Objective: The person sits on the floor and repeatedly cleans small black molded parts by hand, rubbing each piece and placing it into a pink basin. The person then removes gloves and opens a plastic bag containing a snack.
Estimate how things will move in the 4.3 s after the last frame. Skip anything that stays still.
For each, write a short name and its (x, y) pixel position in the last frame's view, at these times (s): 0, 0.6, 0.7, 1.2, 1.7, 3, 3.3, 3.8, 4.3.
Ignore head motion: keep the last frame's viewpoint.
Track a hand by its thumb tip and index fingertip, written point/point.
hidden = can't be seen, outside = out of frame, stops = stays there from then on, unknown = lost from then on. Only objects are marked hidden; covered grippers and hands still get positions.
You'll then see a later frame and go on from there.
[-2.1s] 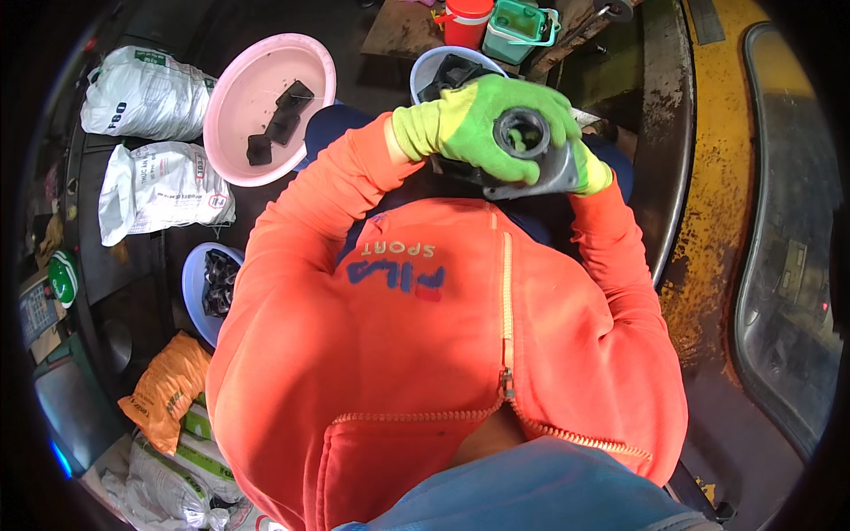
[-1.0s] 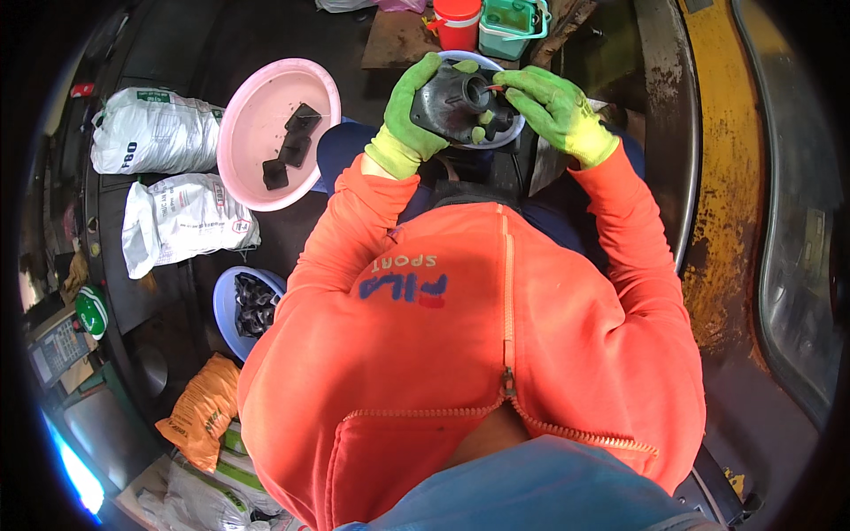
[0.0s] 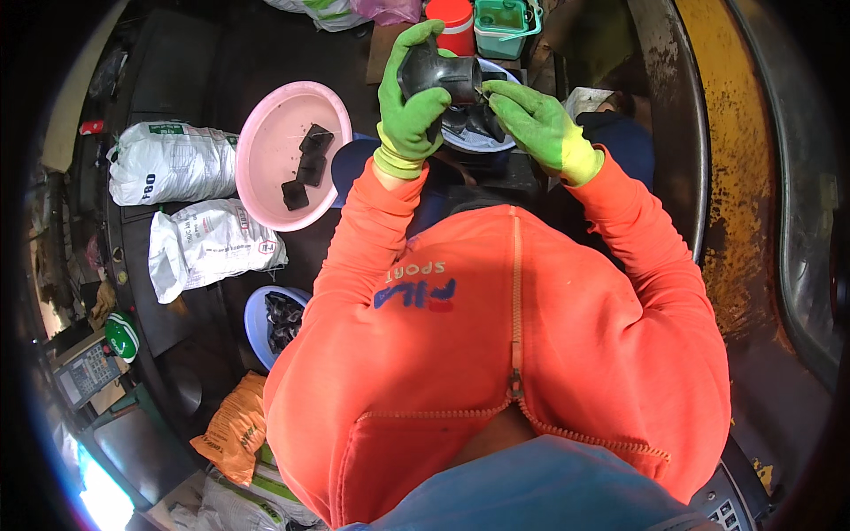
black molded flanged part: (438, 77) (435, 101) (382, 112) hidden hidden hidden hidden hidden hidden
black molded flanged part: hidden hidden hidden hidden hidden (486, 87) (492, 78) (501, 90) (527, 101)
small trimming knife: (483, 94) (542, 44) (552, 37) (560, 87) (564, 106) hidden (547, 81) hidden hidden
left hand: (442, 97)/(434, 35) (445, 123)/(462, 91) (398, 122)/(385, 85) (248, 319)/(253, 318) (349, 229)/(346, 204) (491, 121)/(483, 100) (498, 111)/(452, 48) (526, 108)/(499, 59) (545, 120)/(521, 70)
right hand: (491, 102)/(476, 87) (547, 40)/(521, 40) (553, 27)/(537, 29) (553, 72)/(537, 76) (556, 72)/(539, 75) (526, 93)/(516, 87) (532, 94)/(524, 77) (551, 87)/(524, 85) (525, 92)/(508, 66)

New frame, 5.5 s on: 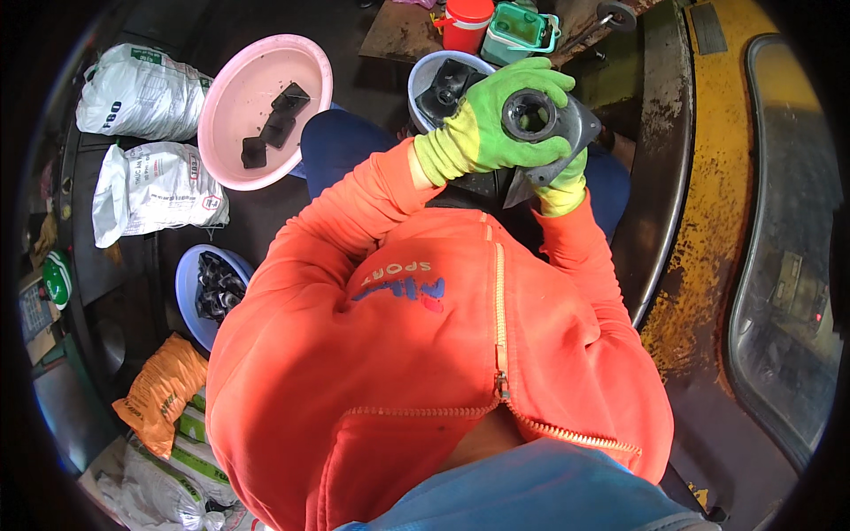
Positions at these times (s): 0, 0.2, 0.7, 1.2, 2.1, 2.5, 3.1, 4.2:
black molded flanged part: (542, 129) (538, 136) (518, 155) (537, 136) (501, 105) (463, 100) (464, 108) (477, 93)
small trimming knife: hidden hidden hidden hidden hidden hidden (507, 109) (503, 137)
left hand: (549, 149)/(558, 102) (544, 162)/(564, 119) (503, 184)/(565, 158) (545, 162)/(556, 123) (479, 69)/(495, 35) (432, 59)/(487, 67) (449, 69)/(492, 71) (472, 126)/(488, 69)
right hand: (548, 121)/(530, 83) (505, 165)/(513, 106) (484, 157)/(495, 100) (512, 144)/(512, 97) (548, 109)/(519, 90) (529, 98)/(532, 81) (517, 121)/(508, 99) (512, 130)/(480, 133)

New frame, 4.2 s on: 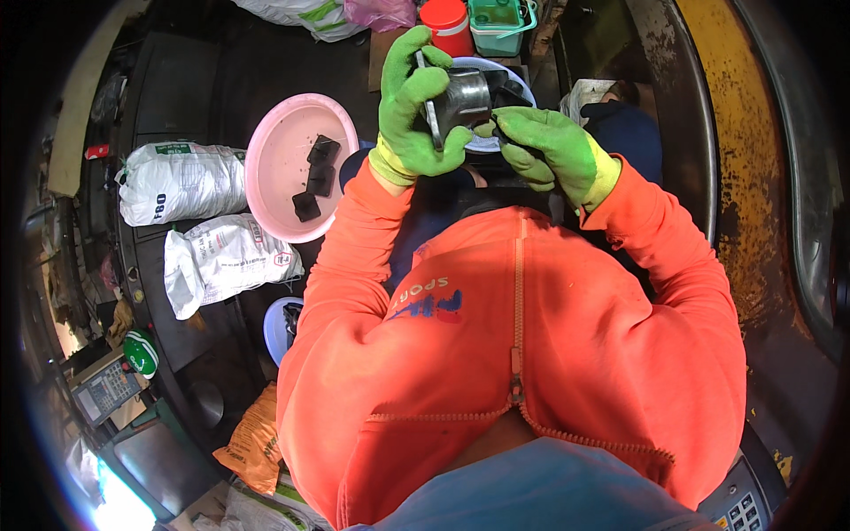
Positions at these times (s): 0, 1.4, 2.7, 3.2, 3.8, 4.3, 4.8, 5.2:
black molded flanged part: hidden hidden (528, 90) (532, 109) (537, 93) (531, 121) (528, 96) (536, 110)
small trimming knife: (501, 129) (561, 82) hidden hidden hidden hidden hidden hidden
left hand: (467, 129)/(448, 74) (321, 174)/(317, 160) (545, 99)/(513, 63) (541, 127)/(543, 91) (551, 118)/(542, 65) (543, 147)/(546, 106) (517, 135)/(542, 74) (550, 131)/(542, 89)
right hand: (505, 119)/(480, 133) (563, 70)/(550, 58) (520, 87)/(505, 68) (514, 131)/(501, 101) (507, 105)/(506, 75) (513, 157)/(495, 113) (501, 124)/(497, 80) (514, 117)/(503, 85)

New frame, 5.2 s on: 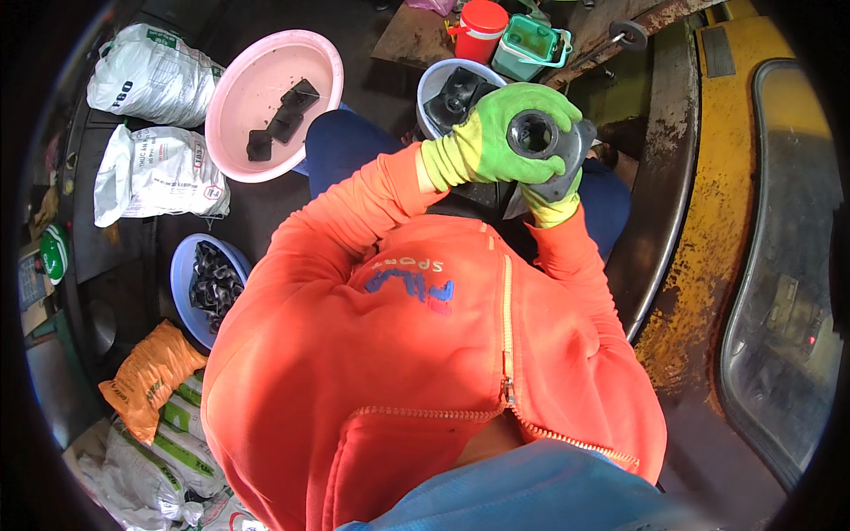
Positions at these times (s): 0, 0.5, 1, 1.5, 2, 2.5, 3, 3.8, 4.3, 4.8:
black molded flanged part: (545, 143) (533, 176) (497, 113) (475, 114) (472, 120) (471, 99) (482, 96) (498, 107) (472, 110) (474, 91)
small trimming knife: hidden hidden (540, 133) (532, 111) (515, 118) (505, 119) (510, 135) (551, 113) (513, 110) (505, 113)
left hand: (549, 167)/(564, 130) (524, 206)/(555, 176) (502, 140)/(531, 104) (452, 72)/(495, 77) (469, 79)/(505, 86) (455, 88)/(489, 51) (477, 120)/(491, 65) (441, 90)/(497, 62) (458, 91)/(500, 65) (459, 108)/(498, 38)
right hand: (518, 140)/(522, 107) (494, 205)/(498, 147) (535, 121)/(510, 115) (519, 108)/(520, 91) (527, 130)/(519, 107) (510, 137)/(507, 115) (520, 134)/(492, 141) (528, 114)/(519, 86) (525, 123)/(516, 93) (509, 133)/(508, 112)

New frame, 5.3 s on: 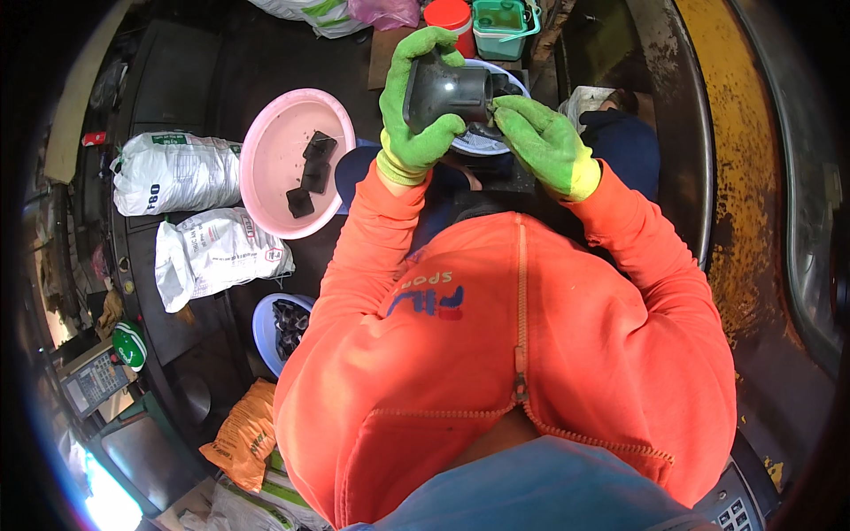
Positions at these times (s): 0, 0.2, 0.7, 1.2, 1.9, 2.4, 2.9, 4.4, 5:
black molded flanged part: (448, 93) (451, 99) (403, 87) hidden hidden hidden hidden hidden hidden
black molded flanged part: hidden hidden hidden hidden hidden (482, 93) (473, 86) (527, 111) (534, 152)
small trimming knife: (491, 109) (495, 125) hidden hidden (559, 77) (518, 85) (522, 103) hidden hidden
left hand: (464, 122)/(432, 38) (476, 132)/(432, 46) (378, 87)/(390, 40) (280, 288)/(286, 276) (450, 107)/(449, 93) (471, 104)/(454, 87) (493, 92)/(466, 58) (547, 126)/(523, 76) (530, 187)/(546, 146)
right hand: (498, 118)/(483, 110) (498, 119)/(481, 132) (536, 37)/(522, 35) (525, 94)/(523, 85) (553, 56)/(543, 58) (499, 90)/(513, 81) (514, 82)/(491, 83) (499, 106)/(488, 79) (517, 195)/(498, 142)

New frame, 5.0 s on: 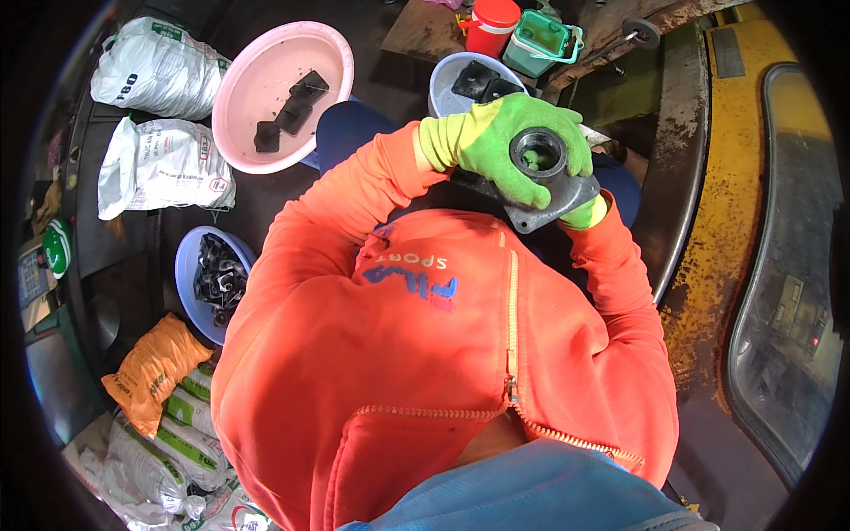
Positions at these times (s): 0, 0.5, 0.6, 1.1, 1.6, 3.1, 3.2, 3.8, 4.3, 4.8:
black molded flanged part: (545, 170) (564, 131) (563, 133) (552, 156) (526, 132) (491, 92) (495, 84) (503, 84) (498, 126) (487, 85)
small trimming knife: hidden hidden hidden hidden hidden (523, 112) (522, 111) (545, 139) (526, 125) (527, 107)
left hand: (537, 201)/(566, 171) (569, 164)/(588, 104) (572, 161)/(582, 109) (551, 186)/(583, 145) (527, 163)/(565, 129) (481, 75)/(519, 40) (486, 80)/(517, 31) (496, 108)/(513, 50) (490, 78)/(528, 70) (481, 84)/(512, 37)
right hand: (505, 202)/(506, 147) (536, 117)/(545, 84) (544, 120)/(546, 93) (509, 197)/(514, 129) (535, 120)/(508, 110) (527, 125)/(517, 113) (525, 122)/(514, 109) (549, 111)/(518, 132) (535, 110)/(526, 91) (535, 118)/(531, 94)

